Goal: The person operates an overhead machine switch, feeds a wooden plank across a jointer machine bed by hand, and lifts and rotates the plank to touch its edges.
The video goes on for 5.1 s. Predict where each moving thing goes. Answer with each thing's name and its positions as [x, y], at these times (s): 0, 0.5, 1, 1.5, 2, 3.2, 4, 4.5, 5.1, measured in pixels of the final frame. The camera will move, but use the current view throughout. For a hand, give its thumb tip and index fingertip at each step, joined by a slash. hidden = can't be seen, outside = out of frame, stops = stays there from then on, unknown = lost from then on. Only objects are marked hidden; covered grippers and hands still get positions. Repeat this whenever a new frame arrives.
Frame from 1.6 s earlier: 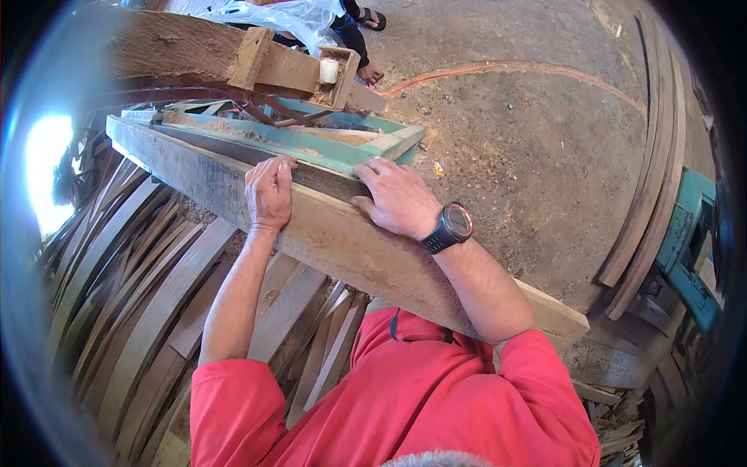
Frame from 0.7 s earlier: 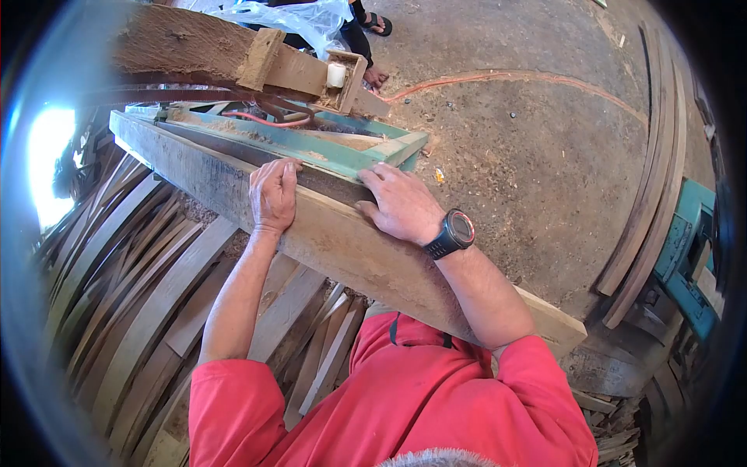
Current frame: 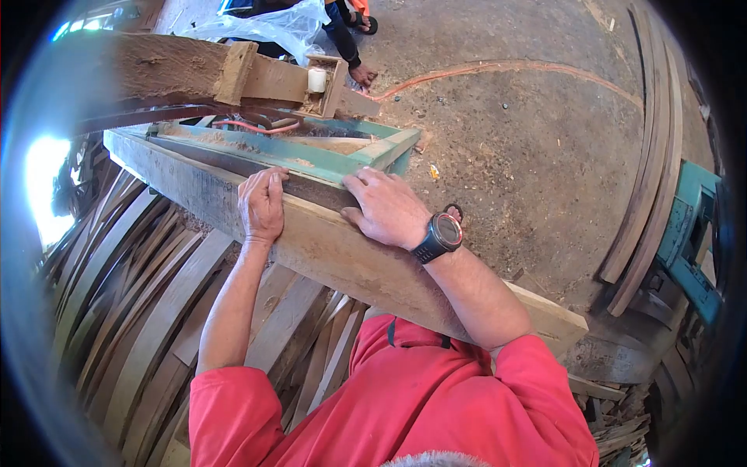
left hand: [277, 176]/[284, 175] [277, 174]/[284, 177] [276, 173]/[285, 175] [277, 174]/[285, 176] [278, 175]/[285, 177] [279, 174]/[287, 176] [267, 187]/[268, 195] [256, 215]/[268, 201] [259, 224]/[275, 208]
right hand: [349, 213]/[351, 182] [348, 215]/[350, 186] [346, 216]/[346, 184] [347, 217]/[345, 183] [346, 216]/[345, 182] [345, 215]/[347, 182] [317, 166]/[319, 138] unknown

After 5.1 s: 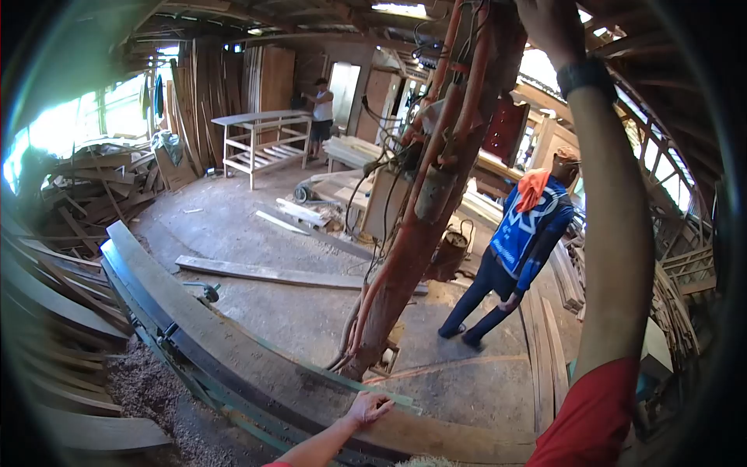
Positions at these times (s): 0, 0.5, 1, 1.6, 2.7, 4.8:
left hand: [392, 404]/[388, 404] [352, 365]/[359, 377] [308, 192]/[329, 207] [417, 23]/[402, 21] [423, 10]/[413, 9] unknown

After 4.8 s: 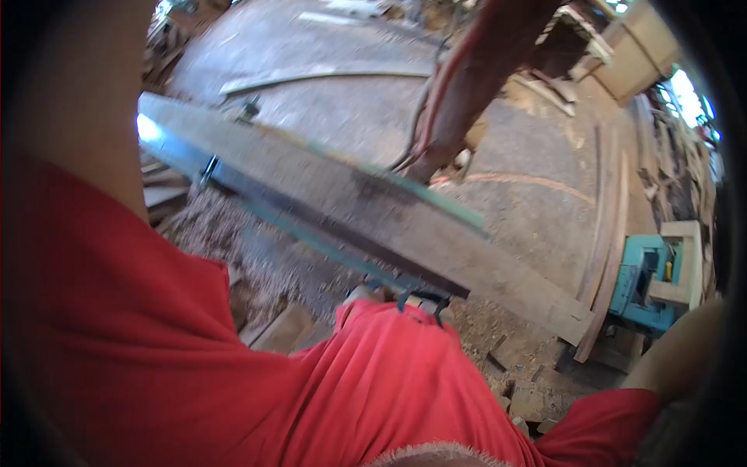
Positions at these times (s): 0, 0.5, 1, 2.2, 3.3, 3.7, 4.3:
long wooden plank: [338, 196] [371, 210] [388, 217] [452, 256] [510, 287] [576, 324] [629, 360]

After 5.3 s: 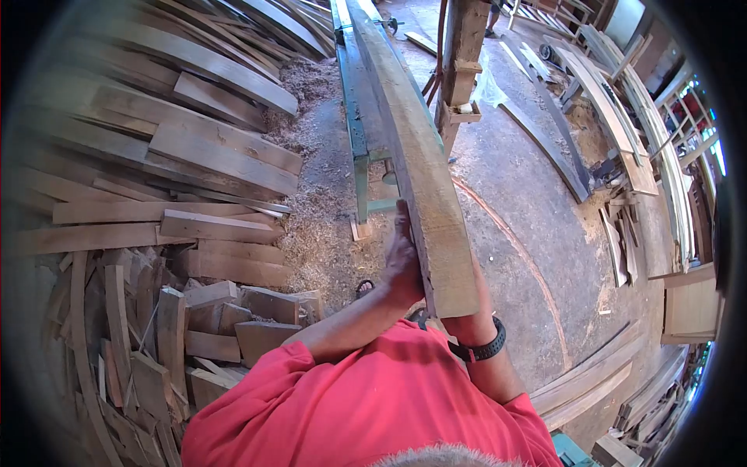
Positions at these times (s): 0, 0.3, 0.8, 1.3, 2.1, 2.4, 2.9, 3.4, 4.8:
long wooden plank: [411, 123] [401, 119] [398, 120] [389, 126] [380, 126] [377, 116] [372, 89] [383, 93] [361, 53]
left hand: [409, 215]/[442, 205] [409, 193]/[409, 183] [427, 214]/[419, 208] [405, 222]/[407, 218] [387, 260]/[390, 260] [387, 246]/[389, 247] [385, 183]/[389, 189] [385, 198]/[379, 192] [376, 142]/[370, 134]
right hand: [470, 243]/[444, 228] [455, 261]/[423, 260] [449, 275]/[472, 247] [426, 284]/[455, 246] [404, 287]/[433, 251] [405, 272]/[432, 240] [403, 206]/[428, 181] [404, 203]/[421, 184] [390, 133]/[397, 122]

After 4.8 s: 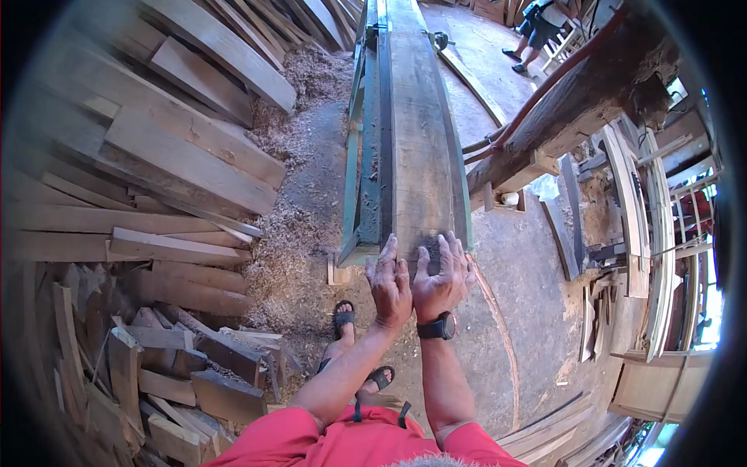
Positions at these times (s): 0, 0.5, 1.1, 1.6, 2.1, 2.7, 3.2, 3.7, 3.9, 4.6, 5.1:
long wooden plank: [418, 99] [417, 100] [415, 101] [414, 94] [411, 89] [409, 82] [405, 68] [410, 60] [406, 54] [387, 94] [393, 142]
left hand: [403, 262]/[395, 239] [406, 233]/[396, 211] [365, 194]/[358, 188] [364, 198]/[358, 194] [364, 199]/[357, 193] [364, 199]/[357, 193] [364, 198]/[357, 192] [363, 197]/[357, 192] [365, 199]/[357, 194] [363, 238]/[372, 229] [404, 360]/[384, 323]
right hand: [426, 251]/[441, 237] [428, 222]/[442, 210] [429, 193]/[439, 186] [428, 180]/[435, 177] [426, 165]/[434, 163] [427, 142]/[433, 141] [424, 119]/[446, 111] [441, 119]/[450, 142] [433, 114]/[442, 142] [414, 214]/[420, 240] [427, 316]/[400, 309]

